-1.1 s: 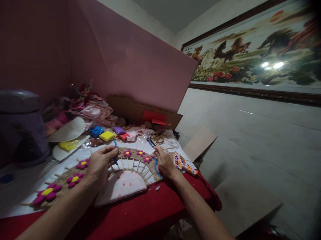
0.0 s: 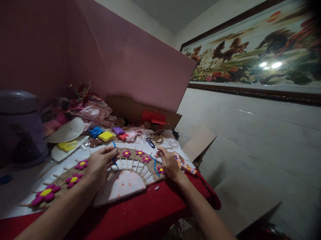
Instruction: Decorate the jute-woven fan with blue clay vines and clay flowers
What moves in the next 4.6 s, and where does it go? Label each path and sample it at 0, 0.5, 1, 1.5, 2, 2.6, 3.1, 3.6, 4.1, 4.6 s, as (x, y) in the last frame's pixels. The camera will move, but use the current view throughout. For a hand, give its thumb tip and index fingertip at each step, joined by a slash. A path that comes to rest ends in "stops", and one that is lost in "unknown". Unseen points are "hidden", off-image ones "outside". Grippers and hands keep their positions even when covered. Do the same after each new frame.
short blue clay strip: (114, 146) (114, 146) (114, 146) (115, 146) (115, 146) (115, 146) (115, 147) (115, 147) (123, 148) (134, 156)
left hand: (121, 150)/(117, 149) (121, 150)/(117, 149) (120, 150)/(116, 149) (121, 150)/(117, 150) (121, 150)/(118, 149) (119, 151)/(118, 149) (120, 151)/(117, 150) (121, 150)/(118, 149) (126, 151)/(124, 150) (137, 157)/(133, 160)
right hand: (159, 153)/(155, 150) (160, 158)/(155, 155) (160, 161)/(155, 158) (163, 169)/(157, 165) (167, 175)/(159, 169) (165, 177)/(157, 169) (167, 176)/(159, 169) (166, 176)/(158, 169) (176, 163)/(175, 162) (146, 157)/(146, 152)

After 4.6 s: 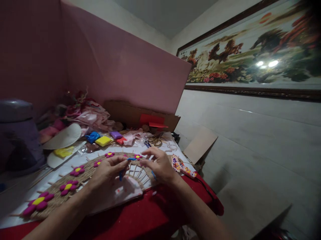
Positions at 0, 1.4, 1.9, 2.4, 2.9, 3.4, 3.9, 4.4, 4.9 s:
floral-patterned hot glue gun: (181, 167) (181, 167) (181, 167) (181, 167) (181, 167) (181, 167) (181, 167) (183, 165) (185, 155)
short blue clay strip: (129, 160) (126, 177) (129, 168) (130, 169) (130, 170) (130, 168) (124, 162) hidden hidden
left hand: (132, 162)/(129, 165) (128, 179)/(127, 181) (130, 164)/(123, 172) (131, 165)/(124, 173) (133, 169)/(125, 173) (133, 166)/(126, 174) (132, 166)/(130, 161) (145, 156)/(142, 158) (142, 156)/(146, 156)
right hand: (142, 161)/(142, 156) (132, 183)/(126, 178) (154, 152)/(152, 155) (152, 153)/(148, 152) (151, 158)/(148, 154) (153, 155)/(150, 153) (170, 152)/(168, 152) (182, 168)/(179, 159) (178, 157)/(179, 161)

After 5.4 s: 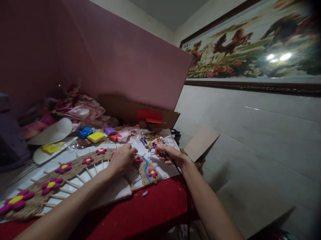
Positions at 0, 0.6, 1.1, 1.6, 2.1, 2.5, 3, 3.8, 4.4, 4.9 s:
floral-patterned hot glue gun: (160, 148) (153, 151) (150, 151) (150, 151) (150, 151) (150, 151) (150, 151) (151, 151) (151, 151) (161, 140)
right hand: (157, 147)/(157, 154) (150, 151)/(155, 160) (147, 151)/(154, 160) unknown

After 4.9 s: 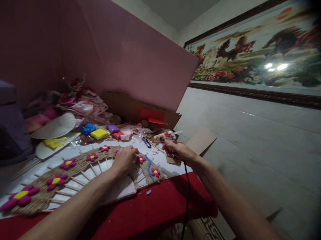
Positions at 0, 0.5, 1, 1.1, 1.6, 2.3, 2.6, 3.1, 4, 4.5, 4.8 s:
floral-patterned hot glue gun: (168, 140) (179, 165) (181, 170) stops
right hand: (165, 140)/(165, 150) (184, 170)/(180, 165) (158, 159)/(154, 160) (154, 158)/(150, 159) (150, 158)/(146, 158) (148, 156)/(147, 157) (148, 157)/(148, 157) (149, 156)/(147, 158) stops

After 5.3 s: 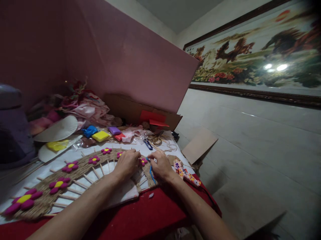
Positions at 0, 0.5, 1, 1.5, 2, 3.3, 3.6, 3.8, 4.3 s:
left hand: (137, 158)/(140, 160) (137, 154)/(141, 151) (133, 139)/(132, 136) (118, 137)/(119, 141) (124, 144)/(124, 142) unknown
right hand: (152, 159)/(148, 159) (154, 155)/(149, 154) (151, 135)/(147, 134) (149, 142)/(146, 141) (145, 145)/(142, 143) (113, 133)/(122, 120) (103, 142)/(115, 130) (112, 133)/(123, 120) (91, 145)/(108, 125)

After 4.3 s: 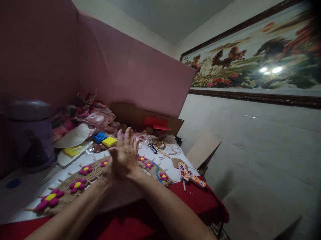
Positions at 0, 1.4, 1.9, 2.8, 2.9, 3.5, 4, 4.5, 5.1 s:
right hand: (107, 148)/(119, 130) (107, 154)/(120, 138) (127, 131)/(135, 127) (138, 125)/(143, 128) (147, 124)/(142, 129) (129, 153)/(130, 153) (135, 152)/(135, 154) (139, 153)/(138, 153) (140, 152)/(141, 154)

